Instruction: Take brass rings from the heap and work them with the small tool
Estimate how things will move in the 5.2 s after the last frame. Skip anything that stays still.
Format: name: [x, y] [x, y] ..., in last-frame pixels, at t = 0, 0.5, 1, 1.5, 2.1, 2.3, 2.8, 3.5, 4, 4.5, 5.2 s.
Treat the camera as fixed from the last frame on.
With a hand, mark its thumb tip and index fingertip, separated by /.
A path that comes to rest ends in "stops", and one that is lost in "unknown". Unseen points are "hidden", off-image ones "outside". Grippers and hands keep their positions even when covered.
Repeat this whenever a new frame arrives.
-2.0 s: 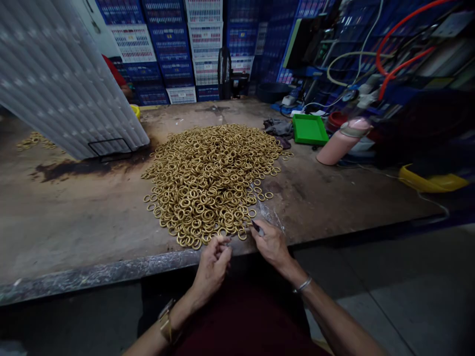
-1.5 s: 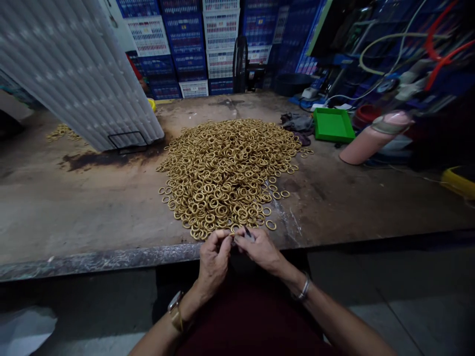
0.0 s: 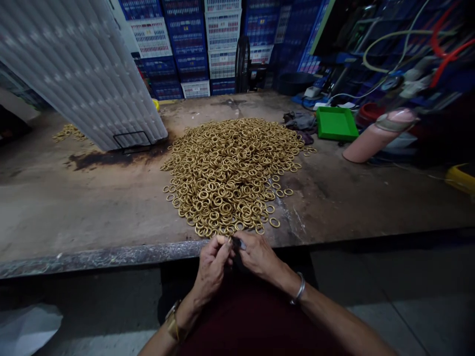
small grey hand tool with dark blade: [240, 244] [279, 222] [271, 225] [249, 227] [246, 236] [250, 235] [241, 242] [254, 209] [249, 221] [245, 225] [248, 219]
brass ring: hidden hidden [258, 226] [237, 242] [232, 240] [234, 239] [232, 242] [222, 259] [223, 251] [224, 242] [223, 242]
left hand: [233, 244]/[233, 252] [233, 236]/[237, 242] [236, 237]/[237, 237] [233, 244]/[237, 239] [231, 240]/[234, 253] [230, 240]/[233, 249] [233, 245]/[233, 258] [226, 236]/[231, 241] [236, 221]/[235, 218] [230, 215]/[230, 223] [232, 222]/[228, 221]
right hand: [241, 246]/[236, 248] [276, 224]/[276, 218] [260, 225]/[261, 228] [234, 233]/[240, 236] [233, 234]/[235, 243] [238, 233]/[237, 241] [243, 245]/[237, 244] [253, 209]/[251, 208] [247, 221]/[239, 216] [238, 224]/[235, 224] [235, 216]/[235, 220]

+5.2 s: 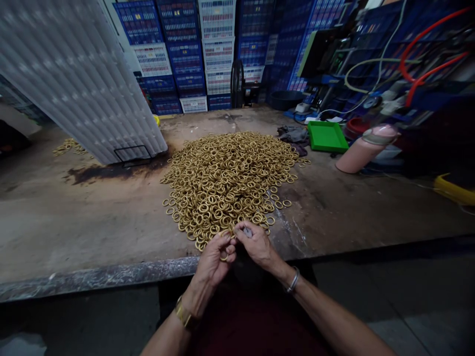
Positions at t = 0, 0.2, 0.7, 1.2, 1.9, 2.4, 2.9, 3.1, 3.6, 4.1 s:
small grey hand tool with dark blade: [248, 232] [248, 233] [242, 242] [239, 241] [241, 244] [250, 236] [248, 234] [249, 232] [243, 247] [245, 240]
brass ring: [233, 235] [234, 235] [231, 236] [229, 238] [224, 238] [230, 237] [231, 240] [233, 241] [233, 241] [236, 248]
left hand: [233, 236]/[228, 234] [234, 237]/[228, 236] [230, 237]/[224, 236] [228, 240]/[223, 238] [230, 240]/[225, 236] [230, 240]/[228, 240] [231, 241]/[235, 249] [231, 241]/[236, 249] [234, 244]/[232, 253] [236, 254]/[233, 266]
right hand: [236, 229]/[235, 234] [238, 229]/[235, 230] [242, 242]/[235, 240] [245, 243]/[238, 241] [230, 243]/[224, 237] [236, 234]/[235, 239] [232, 234]/[235, 242] [233, 233]/[235, 241] [244, 250]/[240, 252] [246, 244]/[242, 247]

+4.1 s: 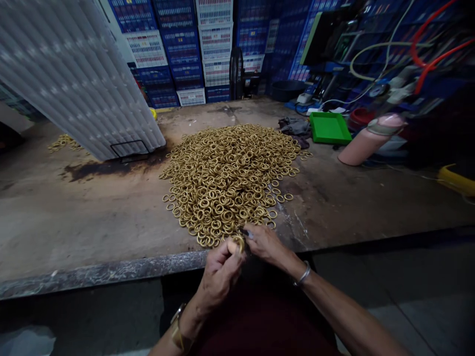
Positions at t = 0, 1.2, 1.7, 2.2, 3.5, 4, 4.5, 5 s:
small grey hand tool with dark blade: [247, 234] [238, 221] [247, 224] [248, 228] [247, 233] [248, 235] [243, 235] [245, 216]
brass ring: hidden hidden hidden [237, 225] [233, 242] [232, 240] [234, 248] [228, 249]
right hand: [248, 239]/[244, 241] [228, 221]/[226, 223] [235, 224]/[234, 226] [238, 227]/[236, 230] [234, 235]/[237, 242] [236, 234]/[234, 238] [246, 241]/[240, 241] [248, 219]/[245, 217]

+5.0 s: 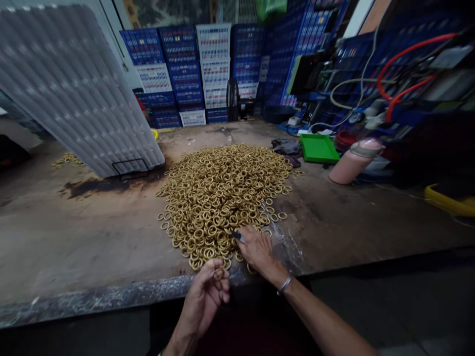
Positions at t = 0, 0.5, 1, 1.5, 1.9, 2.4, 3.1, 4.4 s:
small grey hand tool with dark blade: [239, 236] [246, 240] [240, 247] [238, 247] [235, 259] [230, 255] [223, 233] [237, 241]
brass ring: hidden [233, 242] [226, 255] [225, 257] [224, 258] [222, 264] [207, 280] hidden
left hand: [216, 269]/[221, 264] [222, 249]/[222, 244] [226, 254]/[226, 257] [223, 256]/[224, 266] [221, 257]/[222, 263] [219, 264]/[219, 274] [207, 260]/[210, 267] [219, 254]/[220, 263]
right hand: [241, 240]/[238, 237] [232, 241]/[233, 246] [227, 249]/[232, 259] [224, 250]/[228, 257] [231, 260]/[229, 265] [235, 258]/[230, 259] [227, 236]/[221, 233] [225, 239]/[227, 248]

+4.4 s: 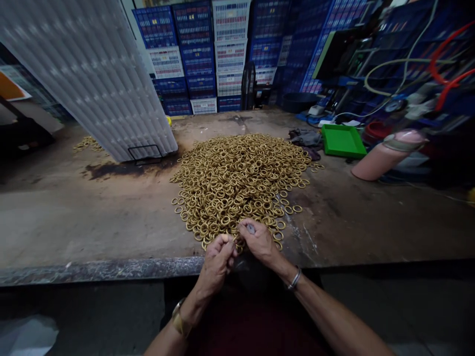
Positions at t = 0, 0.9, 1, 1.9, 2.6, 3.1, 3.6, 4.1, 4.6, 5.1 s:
small grey hand tool with dark blade: [251, 228] [245, 229] [243, 227] [242, 227] [245, 230] [238, 243] [235, 236] [217, 229] [231, 239] [240, 230]
brass ring: [237, 238] [239, 252] [235, 249] hidden hidden hidden hidden hidden hidden hidden
brass ring: hidden hidden hidden [232, 227] [232, 235] [228, 239] [227, 250] [197, 266] hidden hidden
left hand: [234, 238]/[234, 247] [236, 253]/[235, 261] [232, 250]/[233, 258] [226, 230]/[225, 226] [232, 235]/[233, 245] [230, 236]/[230, 243] [225, 251]/[226, 260] [200, 248]/[205, 244] [215, 235]/[217, 237] [222, 240]/[225, 245]
right hand: [239, 226]/[241, 234] [246, 232]/[244, 233] [244, 230]/[241, 230] [236, 229]/[238, 236] [231, 230]/[233, 236] [240, 245]/[238, 250] [237, 238]/[233, 240] [221, 231]/[217, 229] [226, 240]/[223, 239] [227, 232]/[228, 239]

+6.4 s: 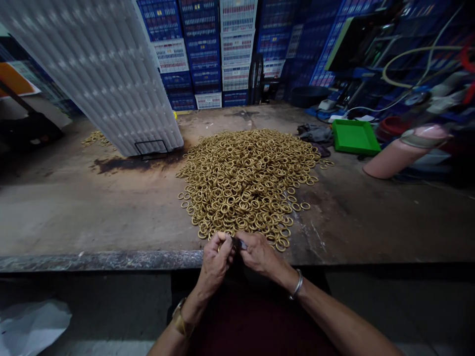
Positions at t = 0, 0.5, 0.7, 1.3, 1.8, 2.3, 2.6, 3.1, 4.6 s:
small grey hand tool with dark blade: [240, 244] [274, 219] [290, 216] [287, 212] [269, 221] [259, 228] [260, 228] [254, 237] [277, 219]
brass ring: [232, 240] [224, 255] [226, 254] [237, 252] hidden hidden hidden hidden hidden
brass ring: hidden hidden hidden hidden [255, 229] [245, 230] [245, 231] [246, 233] [238, 246]
left hand: [233, 237]/[231, 244] [229, 240]/[229, 247] [231, 238]/[233, 240] [242, 237]/[242, 242] [246, 228]/[248, 229] [249, 234]/[250, 239] [246, 232]/[246, 243] [244, 233]/[244, 241] [240, 235]/[239, 238]
right hand: [243, 245]/[240, 250] [271, 221]/[266, 218] [284, 216]/[283, 214] [281, 211]/[280, 211] [254, 222]/[255, 225] [246, 226]/[249, 233] [246, 226]/[249, 236] [249, 237]/[249, 243] [270, 217]/[267, 216]

